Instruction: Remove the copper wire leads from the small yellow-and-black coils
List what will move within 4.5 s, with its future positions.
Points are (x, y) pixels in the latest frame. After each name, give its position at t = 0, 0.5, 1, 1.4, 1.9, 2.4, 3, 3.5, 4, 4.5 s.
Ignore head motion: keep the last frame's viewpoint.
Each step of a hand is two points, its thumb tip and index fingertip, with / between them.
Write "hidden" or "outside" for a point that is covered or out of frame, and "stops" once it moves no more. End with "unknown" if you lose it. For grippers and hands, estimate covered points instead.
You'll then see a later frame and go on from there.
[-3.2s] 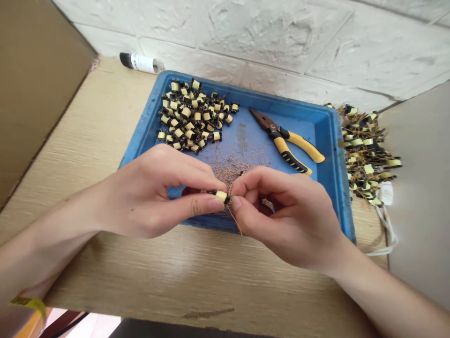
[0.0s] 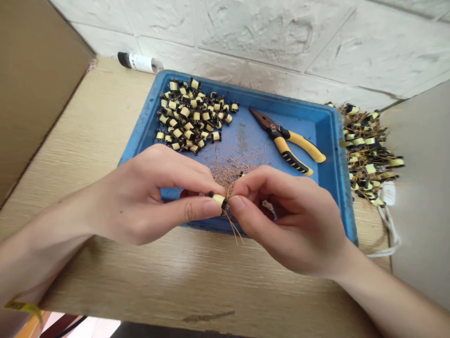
small yellow-and-black coil: (219, 201) (213, 196) (214, 197) (216, 204) (214, 195) (217, 200) (216, 200) (208, 186) (209, 187) (213, 179)
left hand: (222, 208)/(210, 226) (215, 202)/(222, 217) (217, 204)/(221, 219) (219, 210)/(216, 226) (217, 200)/(222, 217) (219, 205)/(219, 222) (219, 204)/(216, 223) (214, 195)/(214, 213) (219, 195)/(215, 213) (218, 185)/(217, 202)
right hand: (225, 202)/(236, 214) (246, 185)/(258, 201) (233, 192)/(228, 187) (231, 196)/(238, 213) (255, 168)/(253, 189) (223, 205)/(230, 210) (230, 199)/(240, 216) (244, 173)/(272, 219) (243, 185)/(239, 202) (231, 204)/(234, 198)

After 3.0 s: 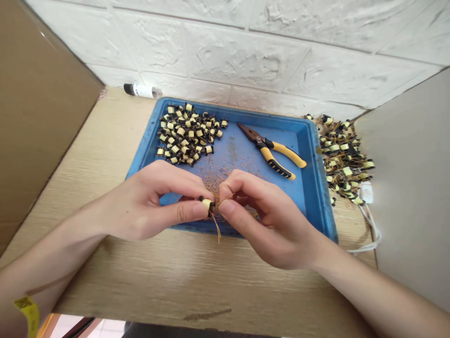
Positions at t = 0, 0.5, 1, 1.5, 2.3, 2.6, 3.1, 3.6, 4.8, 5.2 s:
small yellow-and-black coil: (207, 205) (199, 193) (200, 194) (204, 188) (206, 186) (208, 187) (209, 205) (208, 204) (211, 195) (213, 195)
left hand: (210, 208)/(208, 224) (203, 200)/(205, 215) (207, 200)/(205, 215) (208, 192)/(208, 206) (210, 192)/(215, 201) (212, 192)/(216, 201) (214, 210)/(217, 215) (215, 213)/(213, 222) (213, 200)/(217, 210) (214, 201)/(219, 206)
right hand: (217, 203)/(226, 216) (227, 181)/(251, 217) (229, 191)/(225, 205) (220, 207)/(220, 201) (231, 192)/(228, 203) (221, 197)/(221, 205) (220, 199)/(222, 209) (215, 210)/(216, 213) (222, 204)/(222, 206) (219, 203)/(220, 209)

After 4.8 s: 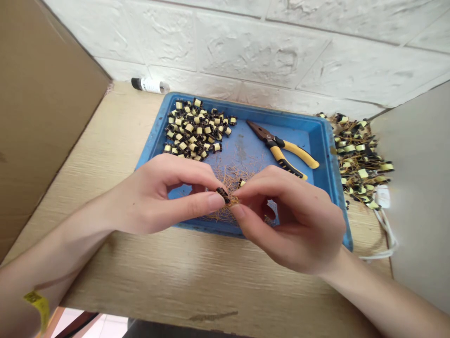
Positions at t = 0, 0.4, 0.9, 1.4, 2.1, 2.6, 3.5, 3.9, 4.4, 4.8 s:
small yellow-and-black coil: (222, 195) (224, 195) (224, 195) (225, 192) (222, 185) (222, 187) (222, 193) (223, 196) (224, 206) (223, 207)
left hand: (224, 200)/(228, 211) (224, 201)/(230, 207) (226, 203)/(223, 214) (224, 197)/(219, 210) (223, 190)/(225, 199) (223, 193)/(215, 207) (224, 197)/(217, 214) (224, 201)/(223, 212) (226, 213)/(227, 221) (225, 213)/(218, 225)
right hand: (234, 204)/(236, 207) (230, 203)/(232, 210) (232, 200)/(236, 211) (236, 198)/(236, 209) (237, 194)/(232, 204) (234, 196)/(232, 206) (233, 198)/(228, 211) (232, 203)/(237, 220) (234, 211)/(245, 231) (231, 210)/(244, 230)

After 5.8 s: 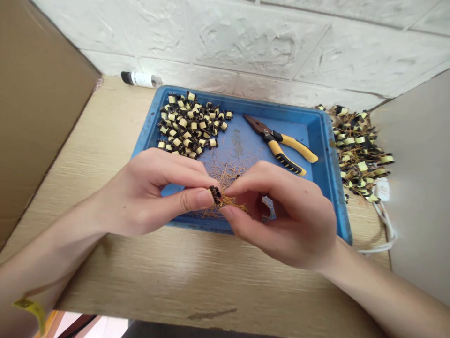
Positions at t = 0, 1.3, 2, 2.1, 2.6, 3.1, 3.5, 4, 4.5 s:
small yellow-and-black coil: (214, 194) (215, 185) (216, 188) (216, 190) (217, 193) (219, 200) (219, 200) (220, 193) (209, 177)
thin copper wire lead: hidden hidden hidden hidden hidden hidden hidden (237, 200) (257, 190)
left hand: (213, 197)/(223, 217) (216, 190)/(216, 202) (217, 193)/(215, 207) (218, 193)/(218, 207) (218, 198)/(221, 210) (220, 204)/(219, 217) (220, 204)/(208, 222) (219, 197)/(221, 213) (209, 183)/(201, 206)
right hand: (223, 203)/(225, 202) (231, 199)/(228, 209) (226, 197)/(227, 208) (227, 198)/(228, 211) (229, 198)/(231, 216) (230, 203)/(239, 223) (230, 201)/(235, 219) (231, 200)/(234, 219) (245, 198)/(248, 218)

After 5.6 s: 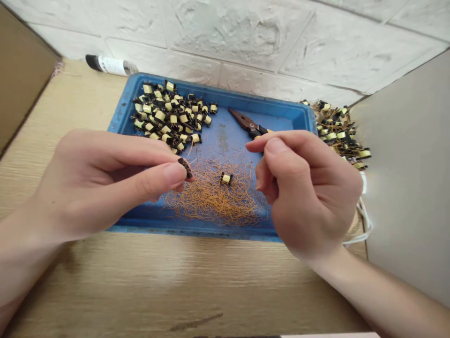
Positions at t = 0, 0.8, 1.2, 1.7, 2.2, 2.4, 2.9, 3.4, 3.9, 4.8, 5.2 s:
small yellow-and-black coil: (184, 168) (187, 176) (191, 184) (195, 191) (194, 195) (195, 197) (197, 196) (198, 189) (199, 182) (200, 188) (202, 192)
left hand: (183, 171)/(177, 190) (187, 180)/(179, 201) (190, 188)/(188, 207) (194, 195)/(188, 215) (193, 197)/(191, 219) (193, 199)/(196, 215) (197, 195)/(200, 208) (198, 190)/(199, 204) (198, 183)/(196, 196) (200, 188)/(199, 205) (203, 195)/(199, 210)
right hand: (264, 143)/(249, 160) (220, 180)/(212, 190) (214, 204)/(199, 214) (224, 199)/(199, 208) (211, 189)/(202, 197) (211, 193)/(205, 200) (214, 196)/(204, 204) (217, 187)/(208, 199) (217, 187)/(210, 199) (216, 190)/(213, 203) (212, 194)/(211, 209)

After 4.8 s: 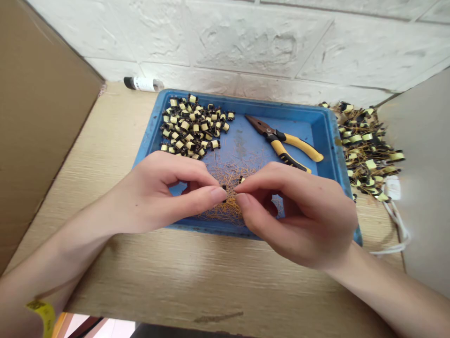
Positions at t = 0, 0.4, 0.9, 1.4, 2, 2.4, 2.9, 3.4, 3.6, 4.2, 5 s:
small yellow-and-black coil: (224, 191) (226, 195) (225, 195) (225, 199) (227, 201) (225, 199) (225, 201) (225, 201) (225, 201) (226, 204) (225, 206)
left hand: (224, 191)/(222, 207) (226, 197)/(222, 210) (224, 196)/(228, 207) (223, 199)/(228, 211) (225, 202)/(229, 215) (225, 200)/(232, 216) (224, 203)/(228, 215) (225, 202)/(226, 215) (223, 201)/(225, 217) (225, 203)/(224, 222) (223, 204)/(224, 223)
right hand: (239, 193)/(238, 204) (235, 196)/(235, 209) (236, 197)/(236, 213) (237, 201)/(239, 215) (238, 199)/(239, 214) (234, 199)/(232, 209) (226, 203)/(231, 212) (230, 203)/(236, 214) (237, 199)/(233, 209) (238, 203)/(234, 219) (236, 206)/(235, 222)

